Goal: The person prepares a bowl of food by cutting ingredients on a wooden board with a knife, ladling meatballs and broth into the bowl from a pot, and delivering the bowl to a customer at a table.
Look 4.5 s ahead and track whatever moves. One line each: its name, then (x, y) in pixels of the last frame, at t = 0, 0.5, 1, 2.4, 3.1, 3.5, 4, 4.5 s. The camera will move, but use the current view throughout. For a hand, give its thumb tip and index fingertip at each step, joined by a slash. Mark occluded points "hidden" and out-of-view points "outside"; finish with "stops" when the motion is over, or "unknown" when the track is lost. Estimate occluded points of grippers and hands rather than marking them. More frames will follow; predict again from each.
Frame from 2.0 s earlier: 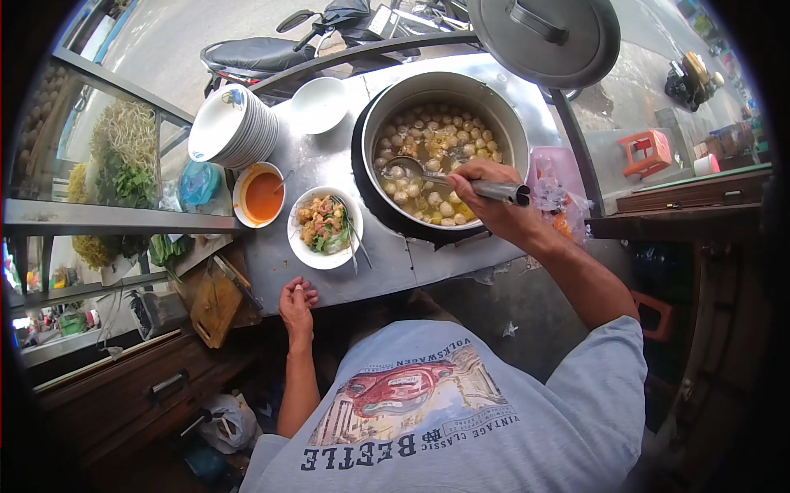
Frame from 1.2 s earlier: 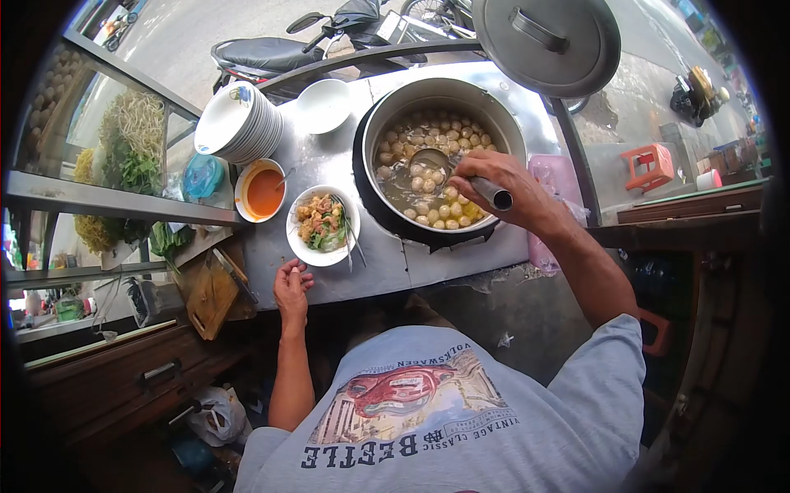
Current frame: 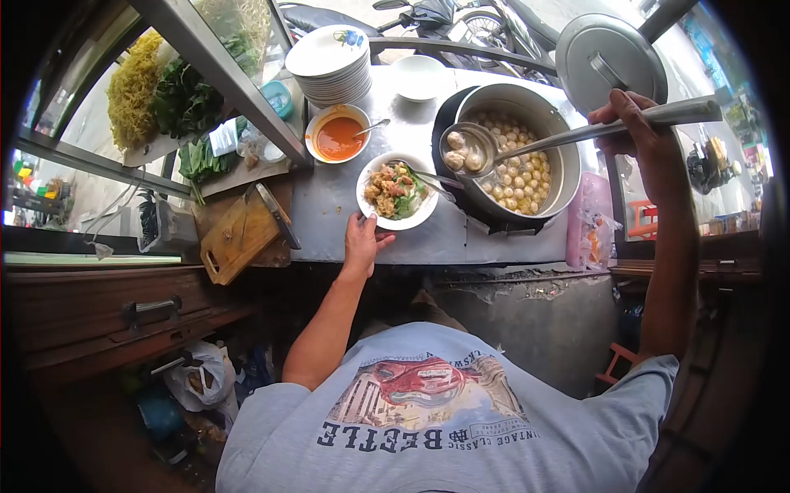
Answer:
long steel ladle: (555, 141) (445, 242) (438, 246) (554, 212) (513, 149) (529, 177) (535, 187) (573, 171)
white bowl of noodles and toppings: (397, 191) (394, 193) (392, 195) (385, 204) stops
left hand: (374, 214)/(375, 213) (373, 213)/(379, 208) (369, 215)/(375, 209) (359, 223)/(365, 216) (350, 334)/(351, 336) (339, 338)/(341, 341) (338, 329)/(341, 332) (338, 330)/(339, 332)
right hand: (617, 92)/(603, 117) (464, 276)/(470, 269) (440, 316)/(445, 307) (604, 230)/(595, 226) (510, 155)/(517, 155) (535, 192)/(533, 185) (543, 209)/(537, 199) (603, 156)/(596, 158)

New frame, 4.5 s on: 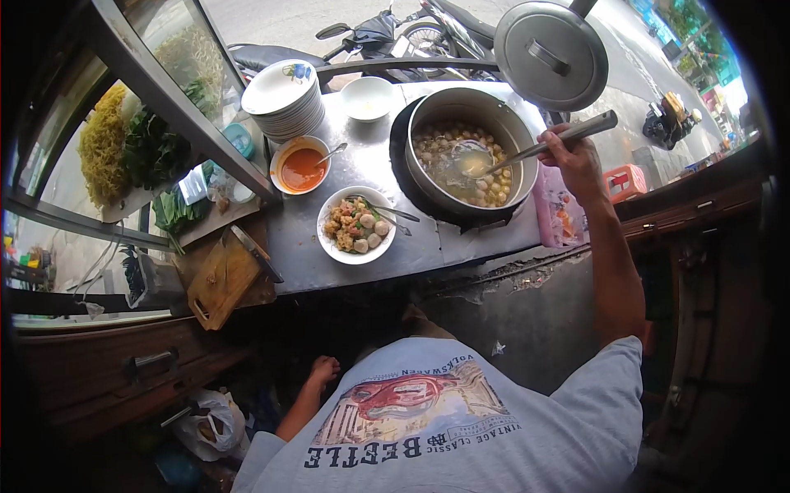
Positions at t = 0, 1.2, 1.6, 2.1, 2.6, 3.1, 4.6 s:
long steel ladle: (525, 154) (407, 211) (415, 190) (405, 236) (504, 179) (490, 186) (462, 165)
right hand: (550, 133)/(544, 138) (432, 247)/(426, 239) (440, 210)/(435, 198) (447, 299)/(436, 291) (525, 184)/(523, 179) (500, 202)/(500, 192) (527, 143)/(514, 143)

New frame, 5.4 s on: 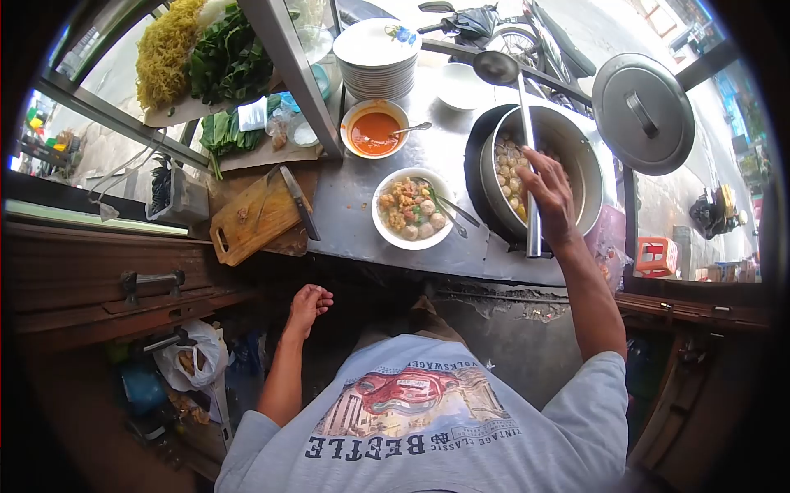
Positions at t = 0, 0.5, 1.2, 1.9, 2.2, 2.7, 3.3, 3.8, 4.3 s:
long steel ladle: (526, 129) (483, 139) (467, 154) stops
black-handled knife: (300, 202) (300, 202) (300, 202) (328, 210) (325, 212) (283, 225) (266, 224) stops
metal fork: hidden hidden (263, 202) (263, 202) (243, 186) (212, 211) (221, 217) stops
left hand: (320, 287)/(324, 292) (390, 233)/(397, 242) (288, 232)/(289, 240) (251, 225)/(243, 225) (206, 178)/(211, 182) (170, 199)/(188, 205) (186, 192)/(198, 207) (178, 201)/(190, 218) (175, 200)/(187, 216)
right hand: (531, 182)/(524, 170) (496, 187)/(487, 179) (438, 209)/(427, 195) (320, 235)/(315, 213) (319, 238)/(316, 214) (279, 251)/(271, 230) (273, 251)/(256, 225) (266, 260)/(254, 234) (268, 253)/(255, 227)

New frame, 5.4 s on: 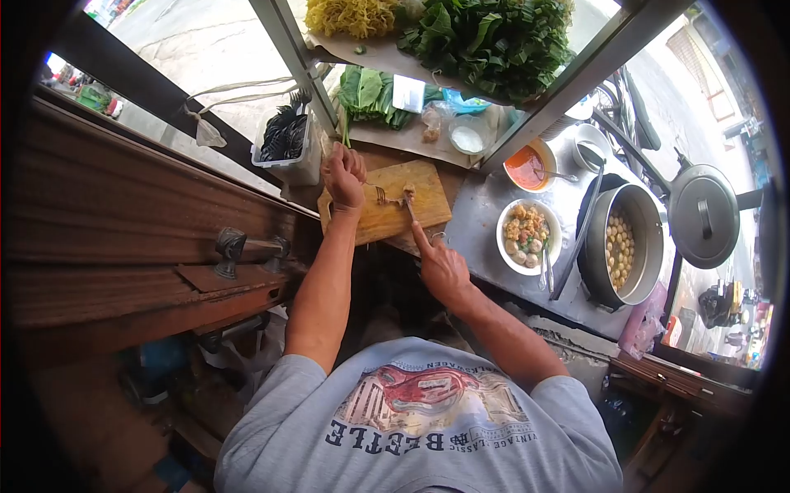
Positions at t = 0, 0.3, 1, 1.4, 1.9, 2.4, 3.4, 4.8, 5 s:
black-handled knife: (411, 214) (421, 218) (444, 218) (450, 225) (456, 242) (458, 254) (433, 199) (448, 182) (448, 182)
metal fork: (372, 189) (369, 187) (372, 161) (366, 166) stops
wooden cutting board: (388, 202) (388, 202) (388, 202) (390, 201) (400, 229) (468, 244) (380, 225) (394, 213) (394, 213)
small piece of meat: (406, 195) (411, 192) (411, 192) (411, 192) (420, 206) (501, 235) hidden hidden hidden
left hand: (333, 140)/(344, 168) (322, 145)/(336, 169) (337, 145)/(333, 148) (340, 213)/(317, 201) (362, 266)/(361, 251) (416, 273)/(418, 253) (339, 265)/(340, 249) (342, 291)/(346, 295) (354, 297)/(357, 301)
right hand: (429, 255)/(419, 221) (436, 262)/(429, 231) (459, 254)/(457, 226) (468, 261)/(468, 233) (484, 287)/(483, 256) (492, 307)/(496, 275) (465, 241)/(456, 212) unknown

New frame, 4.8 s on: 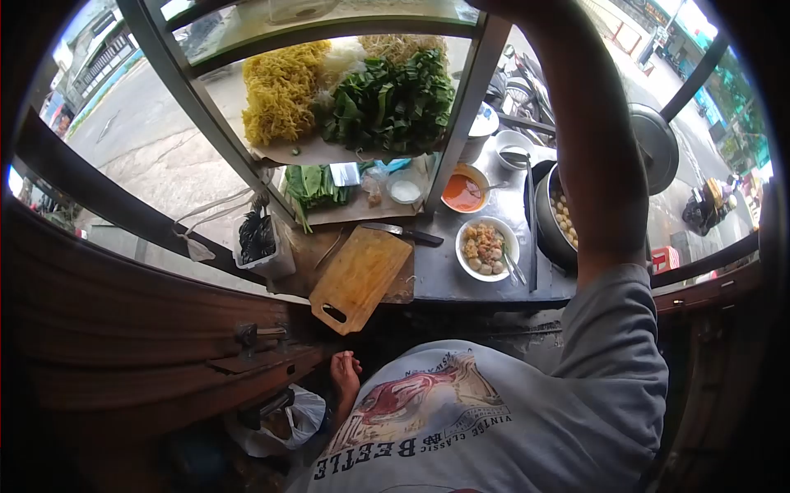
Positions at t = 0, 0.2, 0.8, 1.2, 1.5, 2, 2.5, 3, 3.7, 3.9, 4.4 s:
white bowl of noodles and toppings: (486, 249) (486, 249) (486, 249) (486, 249) (486, 249) (490, 249) (561, 303) (644, 392) (672, 434) (673, 445) (672, 466)
left hand: (347, 354)/(352, 357) (360, 356)/(364, 358) (392, 347)/(394, 349) (421, 306)/(423, 307) (453, 257)/(453, 254) (463, 251)/(466, 246) (542, 291)/(545, 286) (646, 379)/(642, 373) (684, 421)/(679, 421) (684, 434)/(680, 435) (681, 457)/(676, 457)
right hand: (396, 0)/outside (479, 208)/(483, 202) (506, 218)/(511, 216) (512, 228)/(515, 224) (527, 237)/(521, 235) (524, 247)/(516, 242) (588, 318)/(582, 308) (648, 409)/(647, 401) (665, 450)/(665, 448) (664, 460)/(663, 458) (664, 478)/(664, 475)

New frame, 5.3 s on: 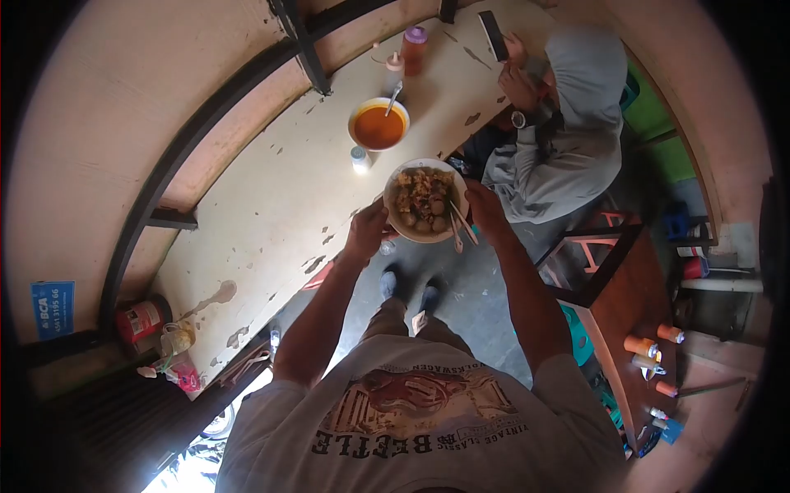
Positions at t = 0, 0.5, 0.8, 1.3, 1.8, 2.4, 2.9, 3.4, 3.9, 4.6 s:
white bowl of noodles and toppings: (426, 200) (444, 163) (454, 131) (450, 105) (447, 98) (463, 80) (463, 80) (463, 80) hidden hidden
left hand: (385, 207)/(393, 199) (410, 169)/(416, 163) (427, 136)/(429, 129) (429, 109)/(427, 107) (429, 98)/(425, 98) (415, 263)/(413, 261) (372, 322)/(367, 321) (475, 363)/(474, 362) (562, 374)/(558, 370) (582, 424)/(581, 423)
right hand: (468, 190)/(457, 181) (481, 152)/(472, 146) (486, 124)/(478, 121) (478, 96)/(469, 94) (473, 90)/(466, 91) (499, 189)/(496, 182) (470, 383)/(464, 384) (539, 433)/(534, 431) (523, 444)/(509, 443) (571, 466)/(567, 467)

